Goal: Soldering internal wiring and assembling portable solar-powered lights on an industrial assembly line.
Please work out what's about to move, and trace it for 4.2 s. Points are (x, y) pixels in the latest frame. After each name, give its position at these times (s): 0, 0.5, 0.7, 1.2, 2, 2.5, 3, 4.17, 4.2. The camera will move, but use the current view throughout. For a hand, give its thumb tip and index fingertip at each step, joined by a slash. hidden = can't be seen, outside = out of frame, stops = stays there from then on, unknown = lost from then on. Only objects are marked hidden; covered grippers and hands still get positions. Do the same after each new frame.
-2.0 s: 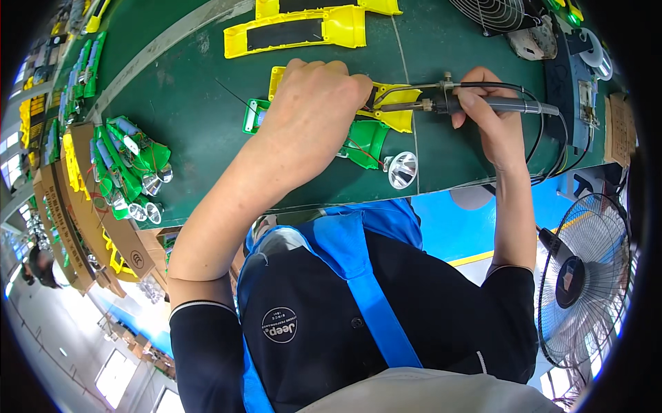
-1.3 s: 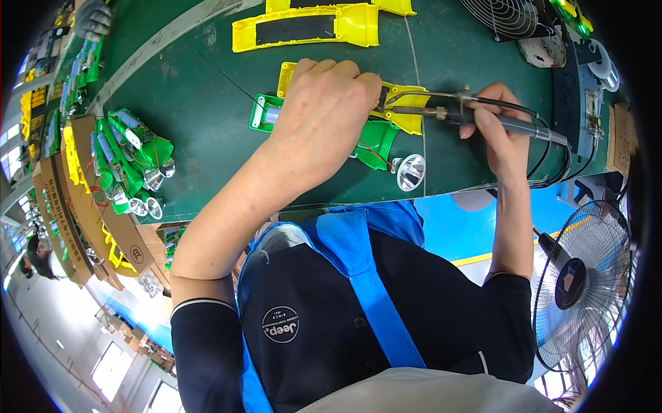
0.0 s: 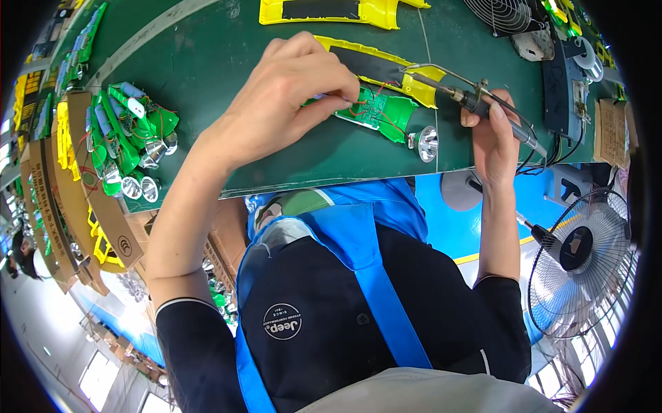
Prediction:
soldering iron with solder feeder: (484, 109) (463, 109) (462, 111) (465, 117) (462, 118) (489, 95) (481, 47) (458, 76) (457, 76)
yellow solar panel cover: (378, 68) (378, 68) (378, 68) (378, 68) (378, 68) (378, 68) (365, 70) outside outside
left hand: (337, 101)/(351, 94) (338, 110)/(347, 103) (343, 107)/(343, 104) (343, 108)/(342, 105) (342, 108)/(346, 102) (352, 103)/(353, 99) (331, 79)/(341, 46) outside outside
right hand: (496, 104)/(482, 99) (464, 97)/(455, 100) (458, 100)/(453, 103) (465, 105)/(459, 105) (459, 109)/(452, 106) (502, 88)/(484, 75) (467, 43)/(477, 18) (439, 83)/(458, 58) (438, 85)/(457, 60)

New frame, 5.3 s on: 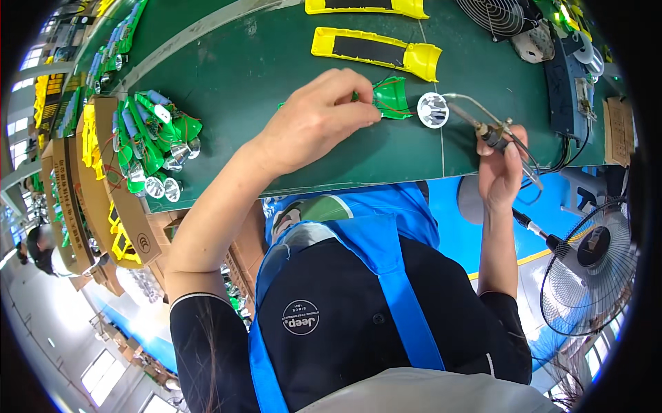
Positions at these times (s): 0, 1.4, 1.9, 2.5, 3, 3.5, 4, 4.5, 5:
soldering iron with solder feeder: (499, 138) (457, 135) (466, 129) (486, 77) (458, 69) (474, 85) (458, 84) (450, 87) (455, 90)
yellow solar panel cover: (375, 53) (375, 53) (375, 53) (375, 53) (377, 45) (403, 78) (386, 80) stops
green lamp body with reflector: (357, 100) (337, 121) stops
left hand: (361, 128)/(367, 120) (351, 114)/(352, 106) (350, 115)/(350, 108) (346, 104)/(339, 97) (404, 77)/(400, 76) (397, 90)/(396, 86) (343, 67)/(342, 63) (343, 79)/(347, 77) (342, 84)/(346, 77)
right hand: (511, 146)/(503, 135) (453, 128)/(454, 124) (471, 125)/(466, 115) (488, 82)/(491, 66) (445, 66)/(453, 47) (467, 96)/(476, 73) (456, 72)/(450, 74) (443, 75)/(443, 76) (449, 80)/(448, 81)

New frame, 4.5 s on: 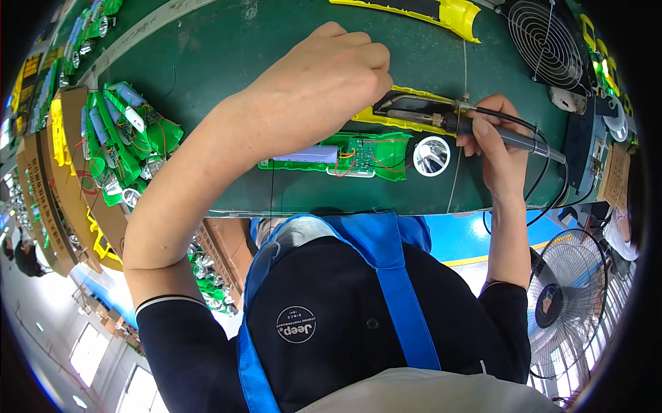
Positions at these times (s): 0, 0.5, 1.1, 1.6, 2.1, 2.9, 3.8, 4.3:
soldering iron with solder feeder: (478, 129) (482, 133) (493, 132) (494, 133) (508, 125) (511, 137) (523, 140) (524, 149)
yellow solar panel cover: (412, 107) (411, 110) (417, 109) (418, 109) (426, 112) (406, 108) stops
left hand: (360, 96)/(365, 94) (357, 100)/(364, 93) (357, 93)/(362, 91) (358, 95)/(360, 91) (379, 139)/(381, 130) (408, 111)/(406, 110) (414, 112)/(406, 113) (353, 145)/(357, 90)
right hand: (476, 117)/(472, 112) (480, 123)/(476, 117) (503, 133)/(494, 117) (502, 134)/(494, 118) (513, 130)/(511, 108) (517, 127)/(504, 121) (532, 136)/(517, 124) (534, 146)/(522, 132)

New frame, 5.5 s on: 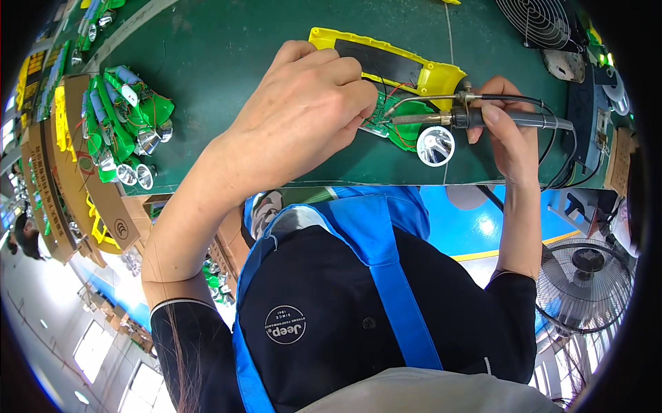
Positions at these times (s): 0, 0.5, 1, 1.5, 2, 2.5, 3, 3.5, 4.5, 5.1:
soldering iron with solder feeder: (484, 118) (481, 129) (517, 117) (478, 24) (474, 41) (461, 51) (458, 60) (438, 33) (520, 127) (491, 130)
yellow solar panel cover: (387, 65) (387, 65) (387, 65) (362, 85) outside outside outside outside hidden hidden
green lamp body with reflector: (374, 118) (374, 118) (374, 118) (367, 123) outside outside outside outside hidden hidden
green lamp body with reflector: hidden hidden hidden outside outside outside outside (229, 82) (380, 77) (325, 108)
left hand: (349, 115)/(354, 109) (354, 114)/(351, 113) (363, 96)/(369, 87) (310, 126)/(330, 94) outside outside outside (249, 67)/(246, 33) (361, 92)/(379, 72) (363, 90)/(367, 73)
right hand: (486, 107)/(476, 104) (480, 119)/(474, 111) (529, 117)/(508, 97) (458, 15)/outside (458, 36)/(473, 12) (439, 54)/(461, 28) (434, 39)/(446, 22) (418, 17)/outside (531, 139)/(521, 122) (498, 129)/(486, 119)

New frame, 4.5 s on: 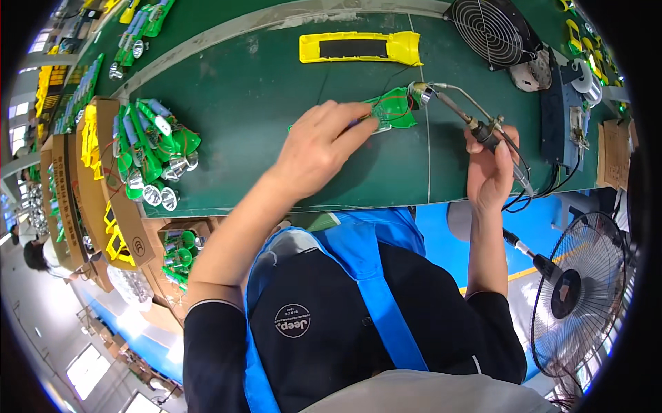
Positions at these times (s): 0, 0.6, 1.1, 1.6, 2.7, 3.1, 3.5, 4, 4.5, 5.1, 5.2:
soldering iron with solder feeder: (490, 139) (464, 147) (456, 152) (459, 151) (453, 61) (444, 106) (459, 105) (446, 109) (462, 112) stops
yellow solar panel cover: (360, 49) (360, 49) (360, 49) (360, 49) (358, 46) (388, 98) (389, 104) stops
green lamp body with reflector: (367, 114) (326, 141) stops
left hand: (355, 127)/(367, 110) (356, 126)/(357, 111) (346, 130)/(350, 122) (346, 132)/(350, 124) (389, 100)/(396, 90) (326, 97)/(330, 97) (348, 94)/(345, 89) (349, 95)/(344, 93) stops
right hand: (501, 147)/(492, 135) (469, 144)/(461, 139) (455, 143)/(454, 138) (460, 147)/(457, 137) (428, 51)/(437, 28) (428, 106)/(433, 80) (455, 94)/(450, 97) (440, 99)/(440, 100) (460, 101)/(455, 100) (467, 106)/(460, 98) (468, 106)/(461, 98)

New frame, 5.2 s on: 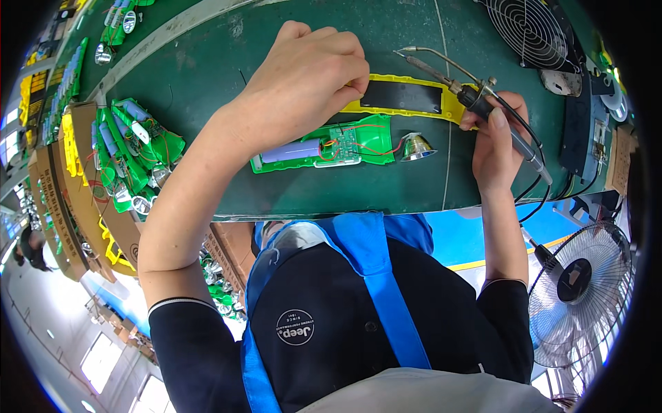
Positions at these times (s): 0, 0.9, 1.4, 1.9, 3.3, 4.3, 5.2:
soldering iron with solder feeder: (486, 109) (462, 92) (493, 118) (492, 122) (499, 140) (475, 146) (510, 135)
yellow solar panel cover: (405, 97) (383, 100) (380, 103) (380, 105) (379, 100) (379, 100) (357, 105)
green lamp body with reflector: (328, 147) (328, 147) (328, 147) (328, 147) (328, 147) (328, 147) (356, 144)
left hand: (352, 90)/(350, 89) (386, 114)/(394, 109) (390, 106)/(380, 108) (391, 105)/(379, 109) (348, 144)/(358, 141) (346, 142)/(344, 140) (319, 127)/(321, 98)
right hand: (496, 111)/(487, 97) (481, 99)/(461, 73) (493, 107)/(487, 106) (491, 112)/(486, 112) (510, 135)/(493, 124) (476, 136)/(469, 128) (529, 136)/(513, 123)

